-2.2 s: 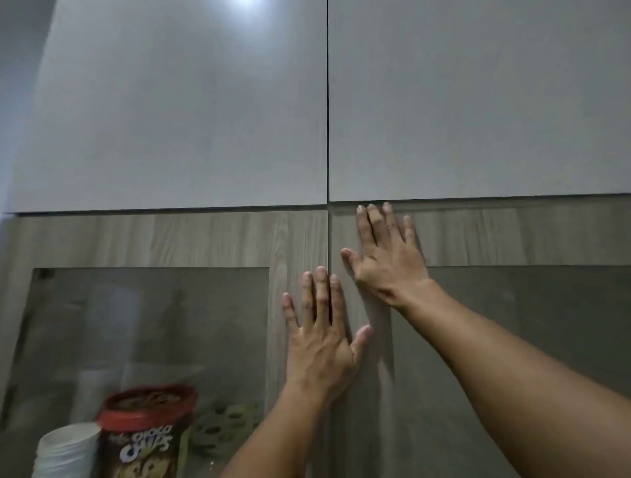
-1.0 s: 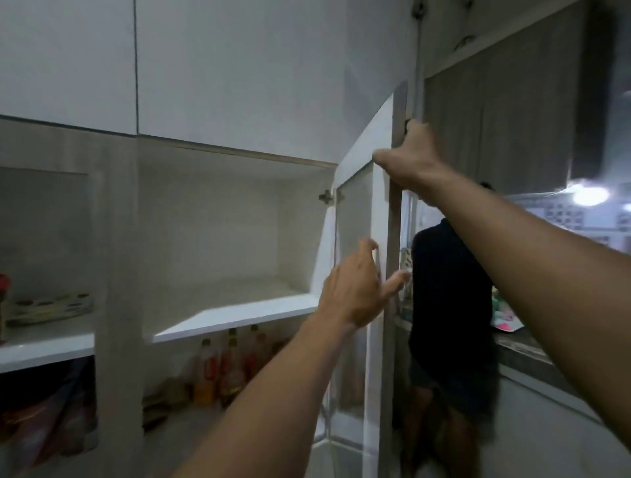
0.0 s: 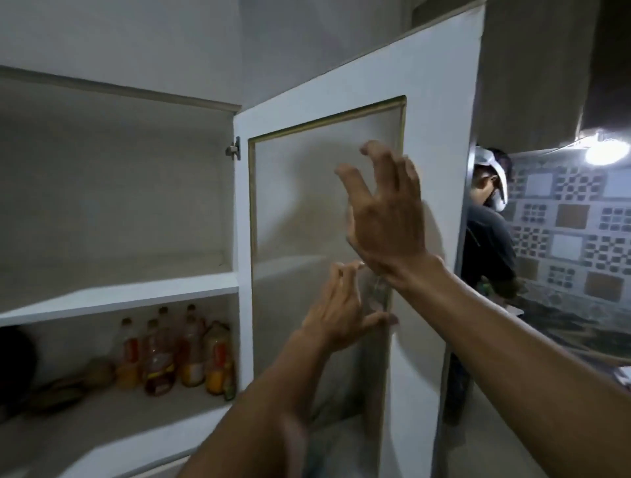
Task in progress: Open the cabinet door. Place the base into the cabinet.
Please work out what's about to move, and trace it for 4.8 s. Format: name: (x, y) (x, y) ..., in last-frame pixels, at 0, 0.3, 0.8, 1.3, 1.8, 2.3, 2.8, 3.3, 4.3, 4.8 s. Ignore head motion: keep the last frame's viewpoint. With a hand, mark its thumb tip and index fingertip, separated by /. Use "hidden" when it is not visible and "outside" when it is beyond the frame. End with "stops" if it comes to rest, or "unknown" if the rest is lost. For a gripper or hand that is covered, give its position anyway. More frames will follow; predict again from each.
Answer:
glass-paneled cabinet door: (340, 276) (326, 266) stops
round black kettle base: hidden outside outside outside outside outside outside outside (105, 278) (89, 280)
round black kettle base: hidden outside outside outside outside outside outside (5, 282) (160, 271) (158, 272)
left hand: (396, 312)/(361, 257) (140, 345)/(106, 313) outside outside outside outside outside outside (120, 286)/(103, 269) (105, 293)/(76, 269)
right hand: (362, 195)/(349, 159) (140, 287)/(151, 257) outside outside outside outside outside outside/(16, 269) (142, 282)/(171, 260) (131, 287)/(153, 264)

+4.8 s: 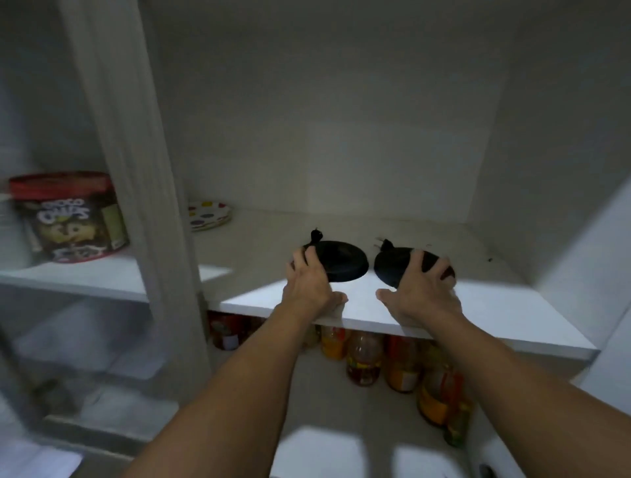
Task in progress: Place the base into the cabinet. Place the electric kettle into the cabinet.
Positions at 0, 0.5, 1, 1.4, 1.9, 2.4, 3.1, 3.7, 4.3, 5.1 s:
round black kettle base: (337, 260) (337, 260) (337, 260) (337, 260) (337, 260) (337, 260) (337, 260) (337, 260) (337, 260) (351, 246)
round black kettle base: (410, 267) (410, 267) (410, 267) (410, 267) (410, 267) (410, 267) (410, 267) (410, 267) (410, 267) (397, 253)
steel electric kettle with black handle: hidden hidden hidden hidden hidden hidden (332, 189) (334, 200) (330, 210) (341, 192)
steel electric kettle with black handle: outside outside outside outside hidden hidden (462, 212) (419, 208) (417, 215) (406, 200)
left hand: (347, 295)/(312, 248) outside unknown
right hand: (379, 294)/(411, 259) outside unknown

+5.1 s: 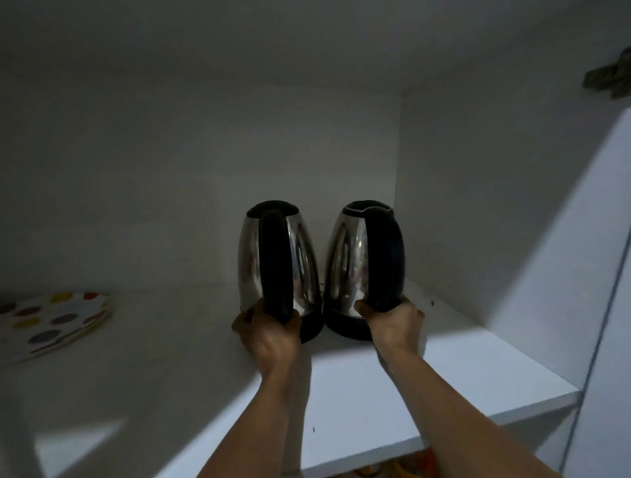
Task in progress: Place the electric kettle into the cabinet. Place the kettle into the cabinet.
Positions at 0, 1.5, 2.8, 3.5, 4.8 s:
round black kettle base: (301, 332) (278, 300) stops
round black kettle base: (357, 328) (345, 290) stops
steel electric kettle with black handle: (279, 266) (275, 240) stops
steel electric kettle with black handle: (364, 266) (343, 243) stops
left hand: (294, 315)/(274, 307) (269, 433)/(237, 407) unknown
right hand: (350, 300)/(373, 300) (352, 392)/(364, 355) unknown

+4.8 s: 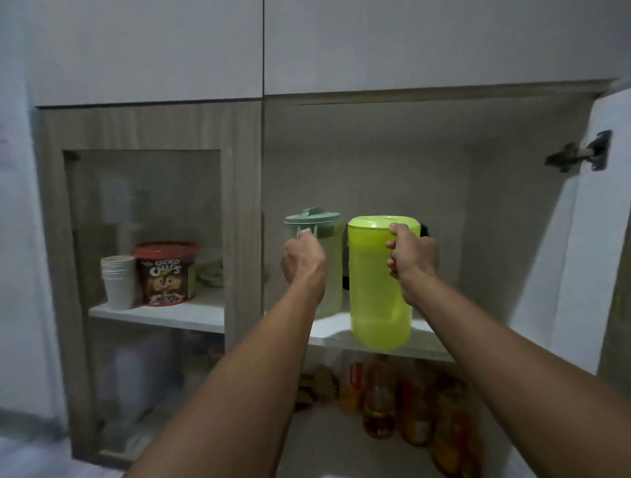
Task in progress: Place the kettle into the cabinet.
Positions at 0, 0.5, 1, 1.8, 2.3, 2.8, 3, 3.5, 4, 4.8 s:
lime-yellow plastic pitcher: (382, 281) (334, 267) (320, 250) (317, 248) (311, 243) stops
translucent jug with green lid: (315, 261) (291, 265) (285, 260) (285, 253) (281, 241) stops
left hand: (304, 230)/(315, 245) (286, 250)/(291, 257) (288, 244)/(287, 254) (298, 240)/(288, 258) (287, 268)/(280, 284) unknown
right hand: (391, 225)/(385, 244) (341, 233)/(336, 243) (321, 222)/(321, 235) (327, 241)/(336, 251) (310, 269)/(312, 283) outside unknown

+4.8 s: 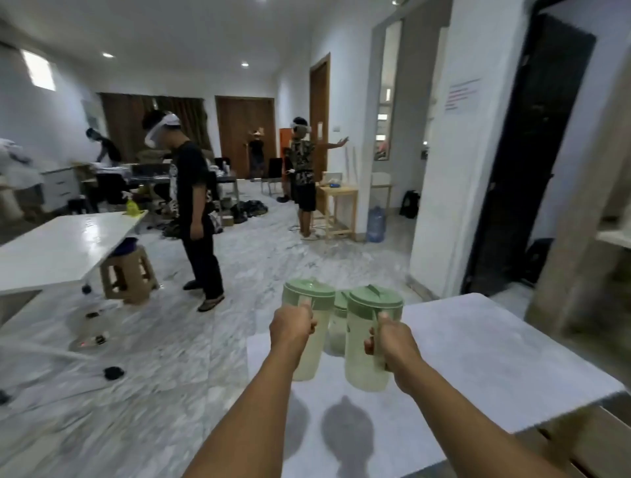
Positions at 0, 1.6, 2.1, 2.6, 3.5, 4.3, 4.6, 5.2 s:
translucent jug with green lid: (307, 327) outside outside outside outside stops
translucent jug with green lid: (372, 337) outside outside outside outside stops
translucent jug with green lid: (338, 320) (338, 320) (338, 320) (338, 320) (338, 320) (338, 320) (338, 320) (342, 308)
left hand: (307, 299)/(314, 315) outside unknown
right hand: (385, 312)/(369, 333) outside unknown

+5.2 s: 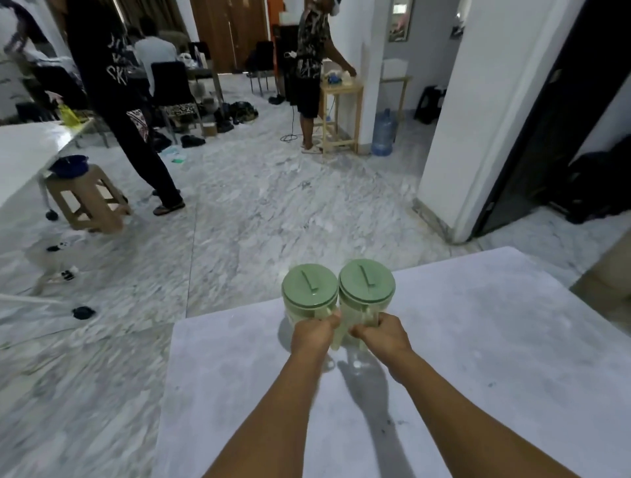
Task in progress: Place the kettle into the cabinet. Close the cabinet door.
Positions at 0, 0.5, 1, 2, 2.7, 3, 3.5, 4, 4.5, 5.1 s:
translucent jug with green lid: (311, 301) (379, 309) hidden hidden hidden hidden hidden hidden hidden hidden
translucent jug with green lid: (365, 296) (482, 365) hidden hidden hidden hidden hidden hidden hidden hidden
left hand: (342, 315)/(334, 323) (395, 285)/(403, 297) unknown
right hand: (347, 330)/(355, 326) (537, 301)/(495, 333) unknown

